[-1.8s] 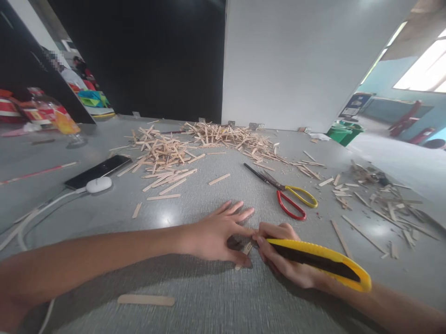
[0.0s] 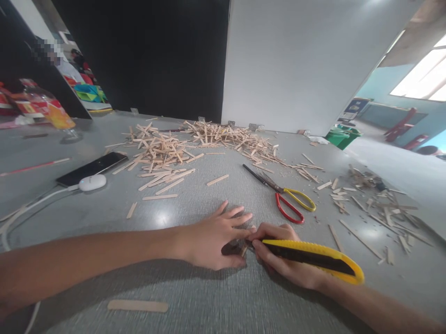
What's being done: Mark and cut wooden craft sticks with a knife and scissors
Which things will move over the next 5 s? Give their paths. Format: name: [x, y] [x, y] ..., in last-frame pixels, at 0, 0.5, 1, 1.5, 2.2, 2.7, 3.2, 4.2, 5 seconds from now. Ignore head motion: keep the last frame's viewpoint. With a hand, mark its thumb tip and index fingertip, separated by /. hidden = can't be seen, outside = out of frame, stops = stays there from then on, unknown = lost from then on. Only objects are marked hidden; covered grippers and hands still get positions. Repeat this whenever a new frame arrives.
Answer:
yellow and black utility knife: [307, 255] [307, 258] [307, 258] [308, 262] [309, 265] [306, 257] [306, 258] [308, 262] [308, 266]
right hand: [252, 243]/[254, 251] [252, 245]/[253, 252] [252, 247]/[252, 252] [252, 246]/[254, 255] [252, 245]/[262, 257] [252, 242]/[260, 255] [252, 242]/[258, 254] [252, 243]/[261, 257] [252, 244]/[261, 260]

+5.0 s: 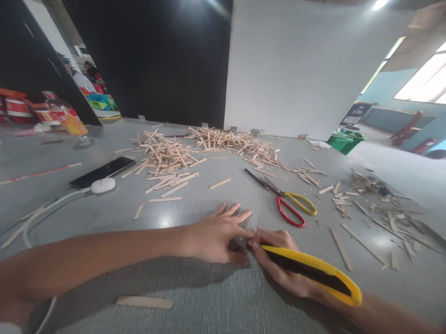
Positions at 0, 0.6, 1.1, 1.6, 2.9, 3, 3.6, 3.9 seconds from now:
right hand: [252, 245]/[262, 261] [252, 246]/[261, 259] [252, 245]/[260, 259] [253, 247]/[254, 256] [252, 245]/[257, 260] [252, 244]/[256, 258] [252, 241]/[261, 258] [251, 243]/[261, 260]

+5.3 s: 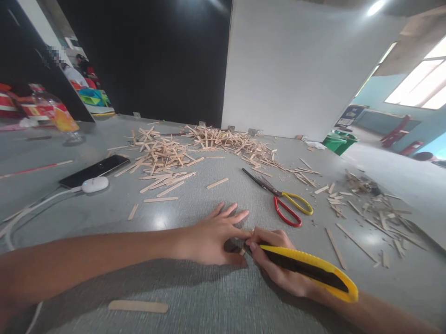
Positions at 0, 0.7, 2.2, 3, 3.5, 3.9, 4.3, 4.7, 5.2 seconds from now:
yellow and black utility knife: [304, 265] [303, 267] [302, 262] [304, 263] [308, 260] [312, 260] [322, 273] [319, 272] [270, 261]
marked wooden craft stick: [245, 248] [245, 248] [246, 250] [247, 251] [248, 251] [246, 247] [240, 209] [248, 210] [247, 213]
left hand: [247, 272]/[256, 246] [249, 271]/[252, 249] [250, 277]/[254, 249] [250, 286]/[257, 252] [252, 286]/[258, 236] [251, 269]/[247, 248] [247, 215]/[236, 228] [256, 227]/[252, 205] [257, 228]/[254, 208]
right hand: [250, 245]/[258, 260] [249, 246]/[255, 258] [249, 243]/[259, 258] [250, 243]/[260, 261] [252, 243]/[256, 259] [255, 238]/[256, 253] [269, 235]/[263, 240] [264, 235]/[255, 238] [264, 241]/[251, 216]

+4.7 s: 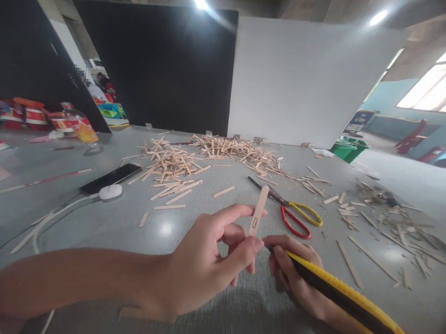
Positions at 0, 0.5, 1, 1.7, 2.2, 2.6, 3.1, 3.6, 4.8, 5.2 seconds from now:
yellow and black utility knife: [330, 288] [278, 274] [288, 255] [298, 257] [295, 255] [292, 253] [292, 253] [288, 246] [273, 239] [273, 240]
marked wooden craft stick: [256, 221] [255, 224] [249, 219] [247, 218] [250, 222] [247, 222] [249, 222] [249, 226] [241, 227] [241, 230]
left hand: [264, 238]/[260, 216] [265, 240]/[261, 219] [259, 231]/[256, 208] [254, 232]/[255, 211] [256, 245]/[260, 214] [252, 238]/[256, 209] [252, 241]/[256, 207] [257, 242]/[257, 229] [248, 242]/[249, 221] [248, 243]/[248, 220]
right hand: [272, 246]/[263, 249] [272, 253]/[258, 226] [290, 247]/[315, 218] [300, 267]/[279, 234] [297, 265]/[277, 232] [293, 262]/[275, 231] [295, 263]/[280, 237] [291, 254]/[279, 240] [262, 240]/[270, 243] [261, 239]/[272, 242]

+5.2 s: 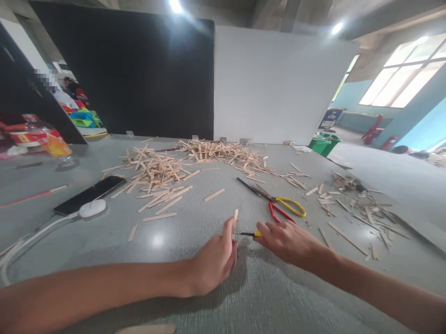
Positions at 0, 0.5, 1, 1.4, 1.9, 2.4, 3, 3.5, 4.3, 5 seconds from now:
yellow and black utility knife: [265, 236] [264, 240] [263, 246] [262, 239] [267, 254] [268, 256] [290, 238] [270, 246] stops
left hand: [242, 243]/[240, 220] [242, 242]/[239, 219] [237, 242]/[237, 219] [236, 241]/[235, 217] [240, 238]/[243, 217] [238, 236]/[243, 218] [237, 229]/[239, 214] [243, 236]/[250, 227] [244, 239]/[248, 235] [246, 242]/[246, 228]
right hand: [254, 237]/[264, 238] [255, 241]/[262, 245] [264, 241]/[265, 250] [253, 239]/[262, 242] [257, 251]/[268, 271] [256, 256]/[268, 265] [272, 234]/[279, 233] [263, 251]/[258, 246] [270, 246]/[268, 248] [275, 248]/[261, 229]

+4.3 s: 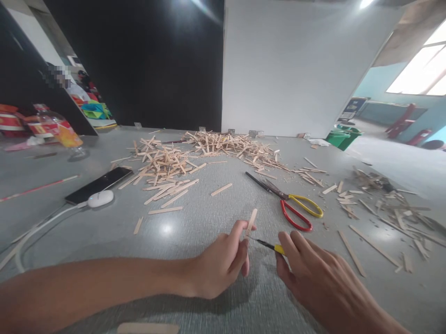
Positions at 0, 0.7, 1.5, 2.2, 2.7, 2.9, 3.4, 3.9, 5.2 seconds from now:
yellow and black utility knife: [284, 251] [284, 252] [283, 249] [282, 247] [279, 249] [278, 247] [280, 241] [277, 238] [276, 245]
left hand: [253, 241]/[257, 235] [256, 245]/[255, 227] [253, 239]/[254, 226] [253, 238]/[252, 225] [255, 242]/[254, 230] [254, 242]/[254, 229] [254, 247]/[255, 231] [252, 248]/[255, 228] [250, 247]/[250, 223]
right hand: [283, 251]/[280, 251] [288, 253]/[272, 231] [301, 255]/[274, 238] [298, 253]/[275, 236] [281, 252]/[277, 252] [293, 243]/[279, 246] [275, 242]/[278, 246] [271, 236]/[275, 237] [278, 245]/[274, 250]

